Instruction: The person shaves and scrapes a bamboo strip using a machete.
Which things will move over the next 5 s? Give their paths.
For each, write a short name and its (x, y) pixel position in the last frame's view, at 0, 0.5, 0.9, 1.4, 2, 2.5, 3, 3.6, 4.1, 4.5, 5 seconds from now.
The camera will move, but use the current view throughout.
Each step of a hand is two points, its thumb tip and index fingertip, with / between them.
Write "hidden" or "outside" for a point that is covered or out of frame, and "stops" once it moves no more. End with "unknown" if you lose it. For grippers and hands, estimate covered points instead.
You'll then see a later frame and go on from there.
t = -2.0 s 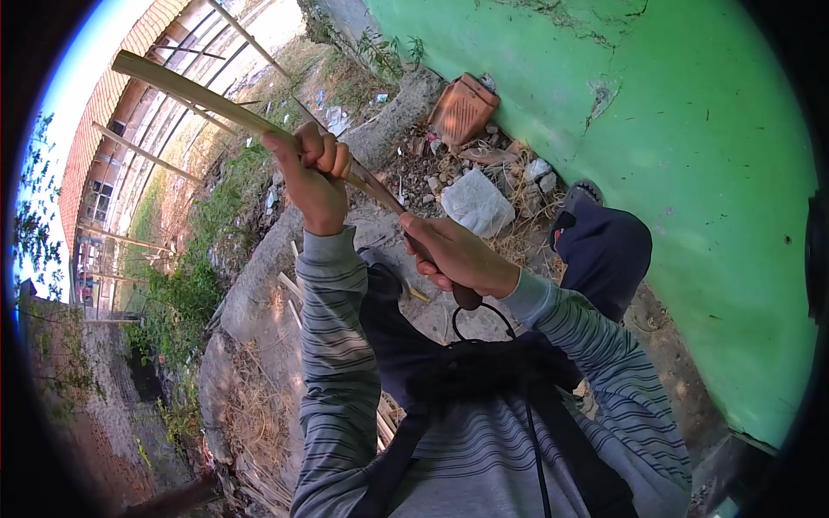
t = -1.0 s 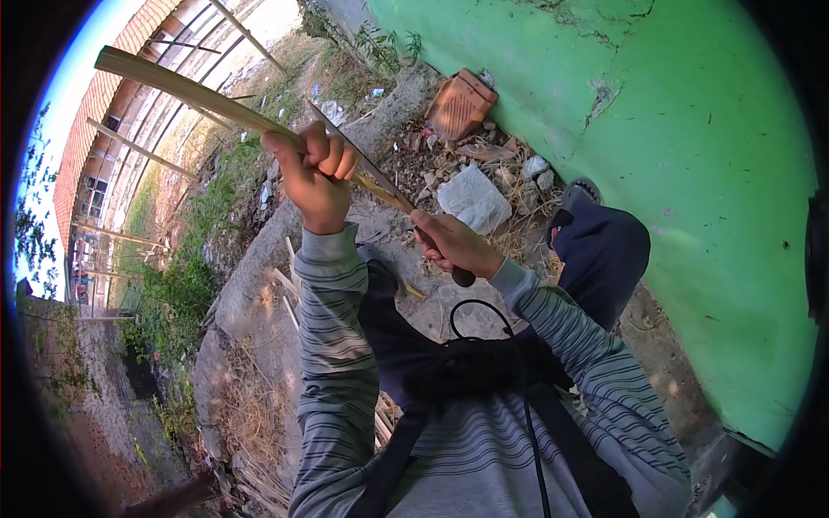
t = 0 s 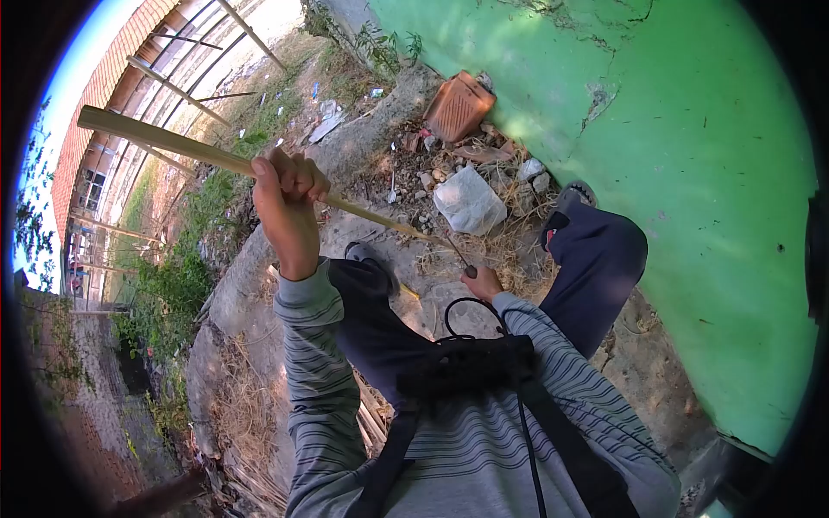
long thin bamboo strip: (339, 205) (311, 238) (300, 178) (339, 148) (355, 124) (360, 120) (353, 132) (345, 141) (340, 141) (341, 138) (348, 126)
machete with dark wooden handle: (456, 251) (447, 211) (462, 163) (430, 156) (400, 162) (397, 158) (392, 160) (396, 178) (398, 180) (396, 178) (402, 171)
left hand: (251, 163)/(287, 188) (213, 206)/(253, 215) (241, 154)/(262, 127) (229, 28)/outside outside outside (251, 7)/(294, 13) (241, 15)/(281, 19) (236, 22)/(278, 24) (237, 17)/(276, 21) (252, 6)/(287, 13)
right hand: (460, 278)/(472, 282) (451, 250)/(459, 262) (466, 212)/(472, 226) (448, 213)/(452, 240) (427, 207)/(422, 247) (409, 204)/(419, 242) (411, 199)/(417, 236) (407, 216)/(414, 249) (411, 211)/(419, 240) (411, 212)/(423, 236) (416, 233)/(431, 239)

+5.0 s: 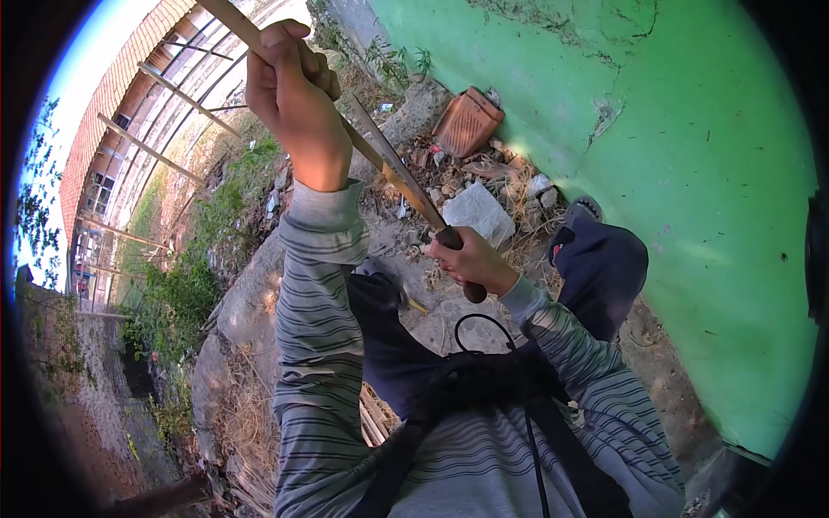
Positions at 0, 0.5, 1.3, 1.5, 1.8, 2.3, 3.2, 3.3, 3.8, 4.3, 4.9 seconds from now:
machete with dark wooden handle: (414, 190) (431, 186) (408, 187) (409, 197) (403, 175) (406, 171) (411, 186) (406, 180) (421, 194) (442, 222) (454, 242)
left hand: (273, 29)/(307, 37) (264, 5)/(293, 61) (266, 1)/(291, 61) (266, 4)/(294, 62) (258, 5)/(299, 60) (252, 12)/(295, 70) (236, 18)/(286, 67) (234, 22)/(285, 68) (244, 18)/(284, 72) (240, 19)/(283, 73) (211, 45)/(264, 93)
right hand: (427, 250)/(442, 257) (444, 240)/(458, 252) (421, 224)/(429, 254) (422, 233)/(428, 263) (415, 208)/(422, 242) (416, 201)/(427, 234) (421, 221)/(435, 243) (413, 224)/(429, 239) (436, 243)/(448, 254) (453, 263)/(460, 271) (460, 273)/(466, 282)

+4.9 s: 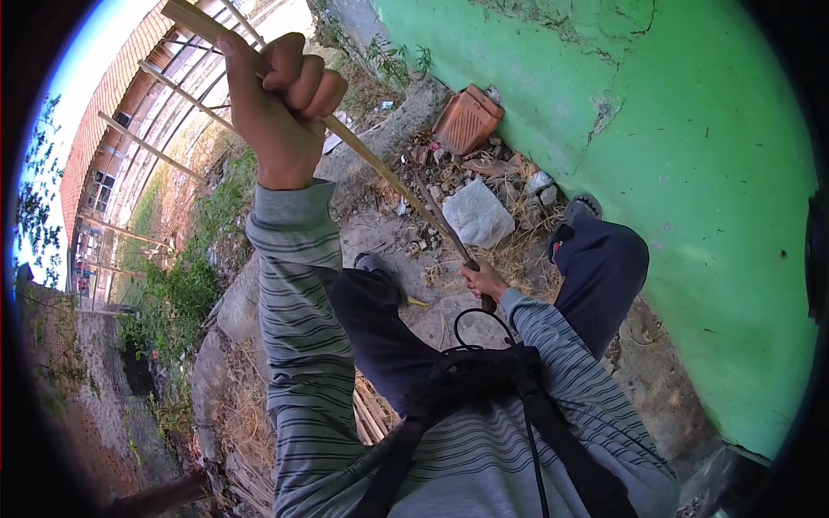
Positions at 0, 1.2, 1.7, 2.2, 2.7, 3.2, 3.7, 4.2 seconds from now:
long thin bamboo strip: (360, 148) (321, 194) (339, 169) (343, 169) (341, 172) (337, 172) (334, 173) (333, 179)
machete with dark wooden handle: (453, 238) (430, 202) (376, 198) (369, 190) (380, 196) (376, 194) stops
left hand: (212, 42)/(264, 88) (178, 115)/(238, 120) (211, 72)/(259, 78) (210, 75)/(258, 78) (205, 78)/(257, 81) (201, 83)/(253, 87) (198, 83)/(252, 95) (194, 85)/(248, 98)
right hand: (459, 269)/(465, 278) (444, 235)/(452, 254) (405, 250)/(424, 287) (399, 244)/(423, 278) (403, 252)/(425, 272) (400, 253)/(418, 269) (393, 249)/(414, 264) (387, 248)/(410, 261)

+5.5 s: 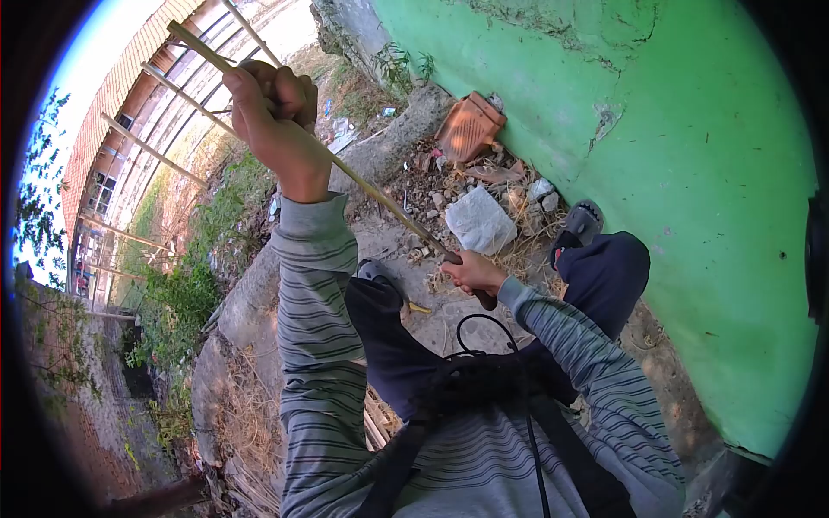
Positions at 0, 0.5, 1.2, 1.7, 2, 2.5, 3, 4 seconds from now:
long thin bamboo strip: (352, 175) (351, 180) (352, 174) (351, 175) (348, 169) (324, 243) (371, 289) (392, 314)
machete with dark wooden handle: (424, 234) (424, 236) (398, 203) (409, 215) (397, 199) (471, 247) (468, 195) (442, 249)
left hand: (222, 72)/(271, 95) (210, 77)/(262, 101) (205, 78)/(252, 105) (199, 86)/(253, 114) (201, 84)/(255, 111) (136, 223)/(189, 221) (223, 386)/(248, 369) (336, 385)/(340, 403)
right hand: (441, 266)/(452, 276) (444, 273)/(457, 278) (424, 221)/(432, 263) (430, 230)/(439, 263) (421, 221)/(430, 254) (468, 273)/(478, 279) (474, 240)/(485, 253) (449, 281)/(459, 284)

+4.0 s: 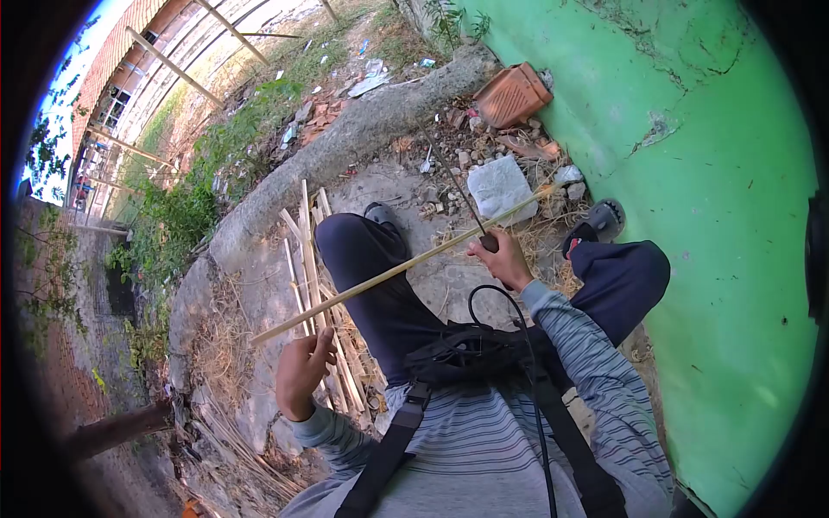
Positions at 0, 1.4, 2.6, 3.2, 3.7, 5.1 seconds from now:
long thin bamboo strip: (404, 265) (400, 163) (461, 199) (473, 200) (474, 202) (465, 214)
machete with dark wooden handle: (471, 208) (514, 165) (441, 233) (435, 232) (429, 253) (430, 259)
left hand: (331, 332)/(331, 353) (359, 274)/(363, 279) (452, 270)/(447, 273) (447, 271)/(453, 281) (459, 284)/(453, 284) (446, 285)/(442, 294)
right hand: (473, 243)/(481, 248) (529, 226)/(543, 229) (474, 275)/(484, 271) (473, 275)/(481, 269) (472, 291)/(479, 279) (477, 292)/(480, 290)

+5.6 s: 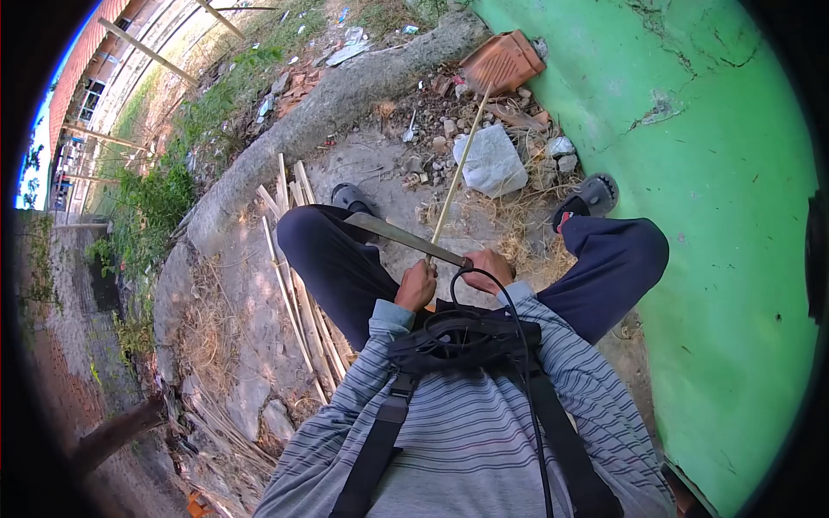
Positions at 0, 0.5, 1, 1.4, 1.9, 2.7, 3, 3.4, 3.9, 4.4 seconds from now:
long thin bamboo strip: (452, 190) (454, 189) (453, 190) (454, 190) (460, 195) (471, 205) (476, 205) (475, 206) (467, 212) (464, 215)
machete with dark wooden handle: (414, 241) (420, 230) (416, 235) (422, 218) (417, 224) (420, 224) (427, 214) (437, 201) (409, 227) (419, 217)
left hand: (432, 263)/(429, 271) (434, 263)/(429, 274) (434, 265)/(428, 274) (433, 265)/(427, 273) (436, 270)/(429, 278) (440, 278)/(432, 283) (438, 281)/(433, 283) (434, 282)/(427, 285) (428, 282)/(419, 285) (423, 283)/(413, 287)
right hand: (466, 268)/(469, 266) (463, 267)/(468, 263) (461, 262)/(467, 258) (462, 252)/(467, 249) (462, 253)/(467, 249) (463, 252)/(469, 247) (469, 246)/(475, 243) (473, 237)/(478, 234) (458, 248)/(465, 242) (462, 249)/(467, 242)

